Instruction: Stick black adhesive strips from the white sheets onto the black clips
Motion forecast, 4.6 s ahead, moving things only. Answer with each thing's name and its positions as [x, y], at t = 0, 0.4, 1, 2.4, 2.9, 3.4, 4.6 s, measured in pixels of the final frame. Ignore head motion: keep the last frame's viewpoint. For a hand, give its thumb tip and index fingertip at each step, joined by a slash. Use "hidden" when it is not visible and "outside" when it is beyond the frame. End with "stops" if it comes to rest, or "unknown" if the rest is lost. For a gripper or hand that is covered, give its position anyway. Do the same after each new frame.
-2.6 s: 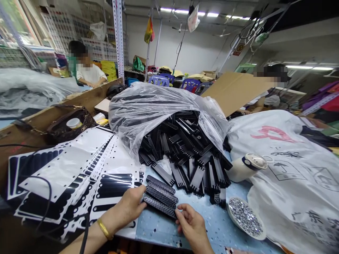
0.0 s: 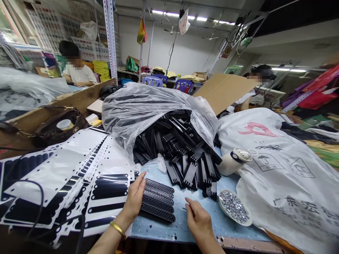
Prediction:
thin black stick: [188, 210] [195, 200] hidden hidden hidden [197, 195] [197, 195]
white sheet of black adhesive strips: [108, 198] [108, 198] [112, 194] [111, 186] [107, 186] stops
black adhesive strip: hidden hidden [103, 220] [110, 208] [133, 221] [158, 235] hidden
left hand: [145, 179]/[147, 172] [140, 191]/[141, 178] [80, 225]/[82, 231] [96, 211]/[96, 219] [96, 224]/[93, 233] [139, 220]/[132, 233] [139, 211]/[139, 206]
right hand: [188, 204]/[182, 200] [202, 206]/[202, 203] [111, 233]/[107, 232] [115, 204]/[117, 209] unknown

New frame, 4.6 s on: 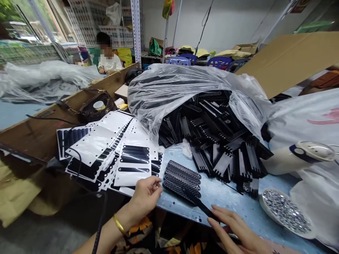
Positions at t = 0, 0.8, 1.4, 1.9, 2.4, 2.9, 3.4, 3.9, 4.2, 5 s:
black patterned clip: [181, 193] [180, 201] [180, 199] stops

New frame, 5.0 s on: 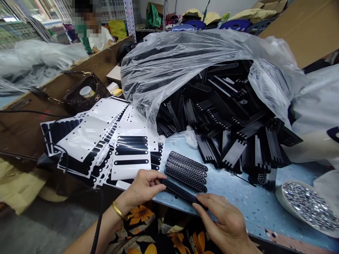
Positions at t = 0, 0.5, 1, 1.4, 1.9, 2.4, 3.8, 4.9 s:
left hand: [164, 185]/[168, 180] [169, 177]/[167, 182] [170, 178]/[167, 181] [169, 179]/[167, 183] [168, 180]/[166, 184] [168, 181]/[166, 183] [166, 183]/[166, 190] [167, 187]/[169, 194]
right hand: [200, 199]/[195, 199] [200, 200]/[195, 199] [200, 200]/[194, 200] [200, 203]/[194, 200] [203, 206]/[194, 198] [204, 207]/[196, 199] [199, 192]/[208, 211] [188, 194]/[203, 197]

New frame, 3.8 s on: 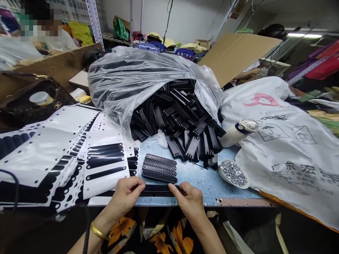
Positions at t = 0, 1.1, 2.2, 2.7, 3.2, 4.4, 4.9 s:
white sheet of black adhesive strips: [106, 165] [106, 165] [111, 163] [112, 160] [111, 159] hidden [119, 164]
left hand: [143, 184]/[144, 190] [144, 186]/[147, 193] [90, 185]/[85, 188] [92, 180]/[91, 182] [89, 173]/[95, 179] unknown
right hand: [171, 183]/[179, 197] [163, 188]/[175, 187] unknown

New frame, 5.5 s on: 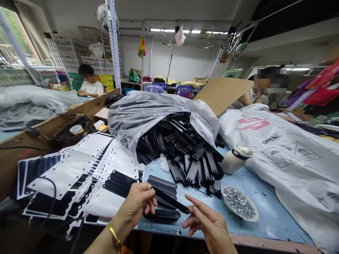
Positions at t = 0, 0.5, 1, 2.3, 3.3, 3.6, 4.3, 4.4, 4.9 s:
black adhesive strip: [171, 200] [163, 192] [170, 194] [164, 202] [164, 206] stops
left hand: [158, 189]/[153, 197] [153, 185]/[149, 194] [156, 190]/[151, 201] [148, 201]/[147, 206] [147, 199]/[150, 195] stops
right hand: [196, 206]/[187, 198] [176, 196]/[171, 194] [181, 198]/[176, 197] [175, 202]/[173, 202] [171, 203]/[170, 203] [171, 202]/[170, 204] [174, 203]/[173, 203] stops

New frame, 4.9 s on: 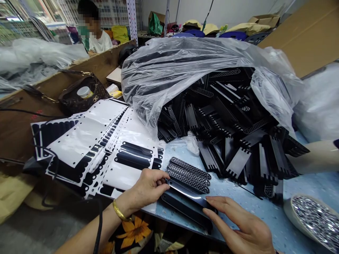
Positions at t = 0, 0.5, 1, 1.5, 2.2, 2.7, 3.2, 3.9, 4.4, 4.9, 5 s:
black adhesive strip: [190, 194] [191, 196] [196, 201] [194, 201] [187, 193] [183, 190] stops
left hand: [168, 186]/[173, 182] [173, 191]/[173, 172] [185, 210]/[187, 210] [190, 208]/[192, 207] [164, 185]/[170, 183] [167, 185]/[172, 181] stops
right hand: [207, 205]/[204, 203] [212, 208]/[206, 205] [229, 238]/[233, 207] [206, 214]/[196, 206] [205, 204]/[200, 200] [198, 199]/[193, 197] stops

